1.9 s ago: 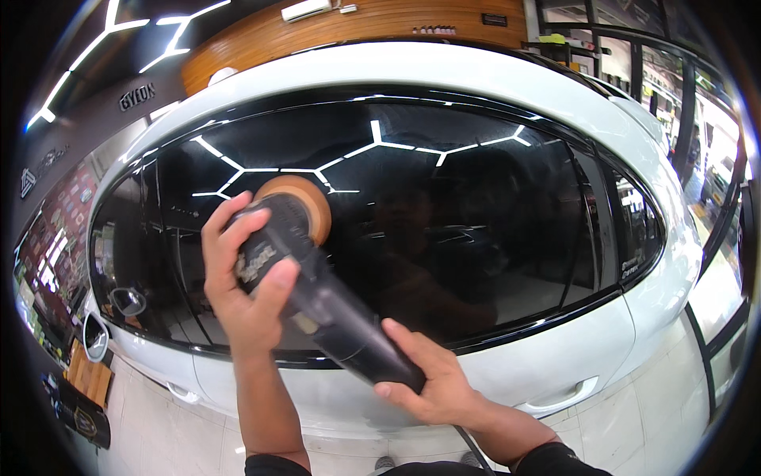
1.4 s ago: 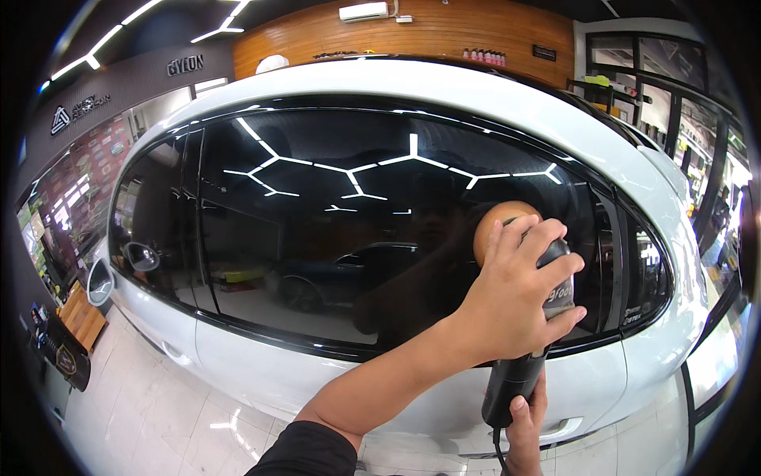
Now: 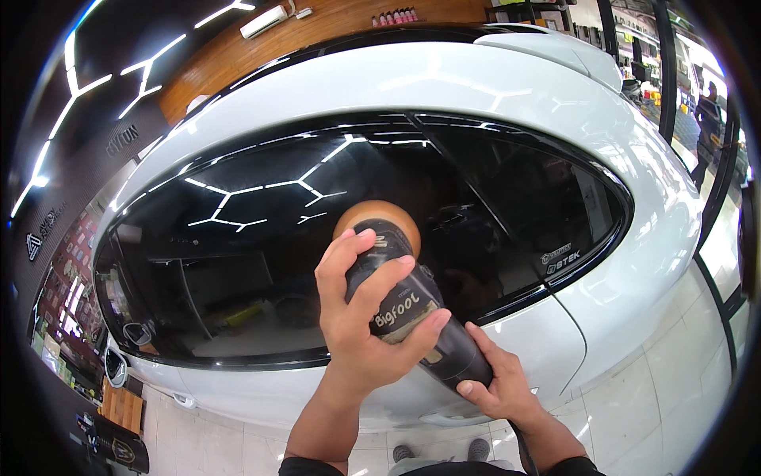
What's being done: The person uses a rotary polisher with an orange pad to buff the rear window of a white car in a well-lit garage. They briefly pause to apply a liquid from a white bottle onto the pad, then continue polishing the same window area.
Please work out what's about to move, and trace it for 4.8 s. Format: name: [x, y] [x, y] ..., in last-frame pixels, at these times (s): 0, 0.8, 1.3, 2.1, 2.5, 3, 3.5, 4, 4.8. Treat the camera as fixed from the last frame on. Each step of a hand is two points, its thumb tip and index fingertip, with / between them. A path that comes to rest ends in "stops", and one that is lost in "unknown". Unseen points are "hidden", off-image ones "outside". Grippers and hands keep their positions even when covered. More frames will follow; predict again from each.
black rotary polisher with orange pad: [407, 305] [399, 289] [365, 268] [386, 254] [353, 252] [305, 260] [185, 263] [350, 253] [134, 274]
left hand: [438, 311]/[410, 266] [428, 297]/[388, 236] [354, 260]/[329, 201] [397, 233]/[368, 168] [361, 207]/[337, 149] [306, 209]/[288, 155] [168, 227]/[155, 197] [357, 214]/[335, 150] [113, 253]/[110, 236]
right hand: [455, 389]/[470, 323] [450, 382]/[464, 308] [414, 361]/[422, 294] [416, 349]/[441, 279] [394, 341]/[417, 272] [346, 340]/[378, 273] [223, 321]/[255, 266] [374, 339]/[398, 289] [145, 305]/[164, 268]

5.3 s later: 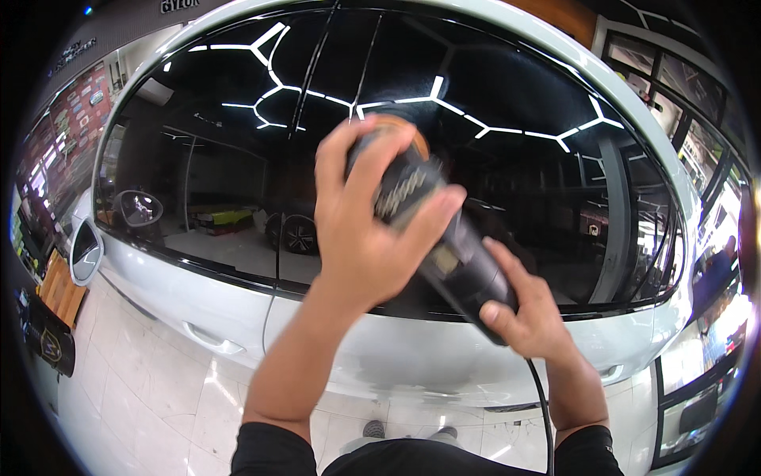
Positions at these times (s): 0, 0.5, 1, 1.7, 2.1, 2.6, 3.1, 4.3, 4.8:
black rotary polisher with orange pad: [435, 226] [404, 257] [440, 214] [435, 294] [529, 285] [442, 321] [544, 326] [574, 328] [540, 326]
left hand: [446, 199]/[408, 137] [426, 272]/[382, 211] [446, 179]/[413, 115] [472, 314]/[452, 261] [559, 308]/[567, 258] [471, 345]/[437, 297] [577, 349]/[567, 316] [601, 351]/[600, 317] [550, 352]/[529, 311]
right hand: [483, 311]/[489, 242] [465, 347]/[477, 274] [486, 304]/[496, 232] [473, 373]/[493, 313] [524, 371]/[531, 323] [487, 380]/[499, 327] [570, 375]/[571, 334] [595, 375]/[596, 337] [570, 368]/[562, 324]

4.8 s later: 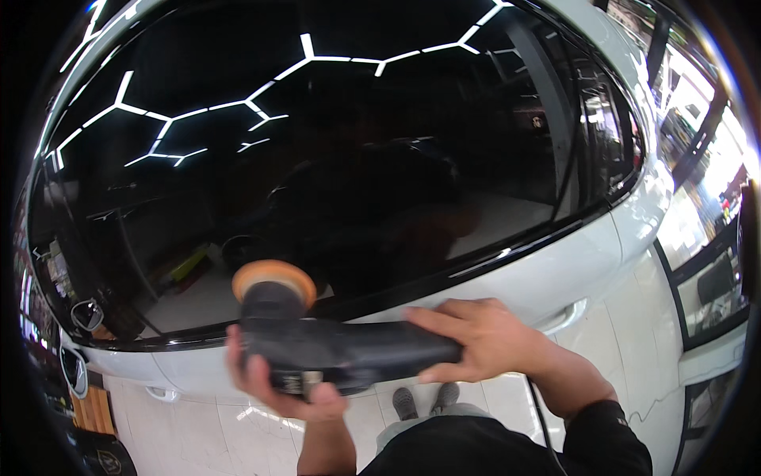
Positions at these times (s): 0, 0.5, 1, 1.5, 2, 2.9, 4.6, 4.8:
black rotary polisher with orange pad: [321, 347] [478, 306] [568, 269] [594, 215] [565, 242] [263, 361] [459, 261] [345, 262]
left hand: [329, 388]/[255, 350] [499, 346]/[430, 309] [599, 286]/[580, 258] [622, 230]/[614, 181] [603, 258]/[588, 219] [245, 389]/[194, 351] [476, 323]/[445, 256] [350, 311]/[280, 226]
right hand: [426, 381]/[413, 310] [546, 334]/[530, 275] [609, 296]/[592, 246] [623, 266]/[602, 212] [608, 285]/[588, 228] [359, 389]/[350, 316] [506, 357]/[498, 305] [414, 366]/[415, 288]

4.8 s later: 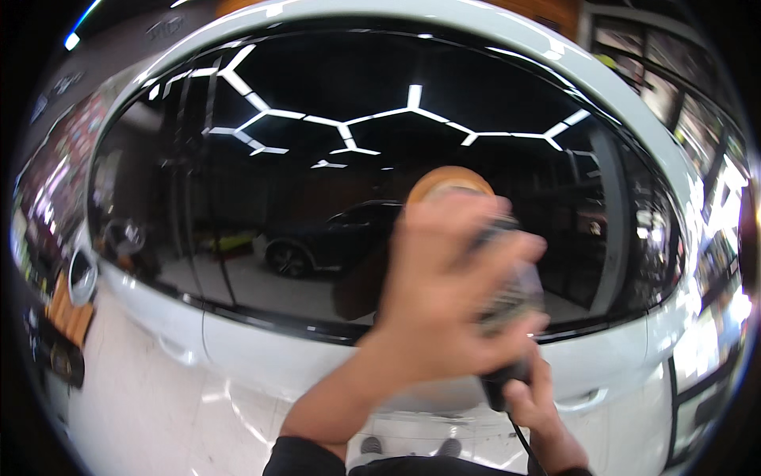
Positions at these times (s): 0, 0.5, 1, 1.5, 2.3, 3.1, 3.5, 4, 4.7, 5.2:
black rotary polisher with orange pad: [499, 292] [483, 212] [604, 240] [648, 262] [644, 281] [569, 273] [633, 296] [642, 281] [631, 297] [637, 297]
left hand: [521, 320]/[523, 246] [506, 182]/[482, 88] [638, 216]/[636, 149] [668, 246]/[678, 200] [662, 278]/[676, 232] [596, 272]/[612, 208] [657, 295]/[676, 260] [659, 275]/[674, 230] [647, 307]/[666, 263] [650, 303]/[669, 259]
right hand: [508, 388]/[511, 333] [499, 332]/[520, 253] [595, 324]/[598, 270] [632, 332]/[628, 291] [627, 352]/[621, 311] [561, 359]/[566, 303] [611, 364]/[603, 329] [624, 348]/[617, 306] [610, 372]/[610, 330] [618, 367]/[615, 325]

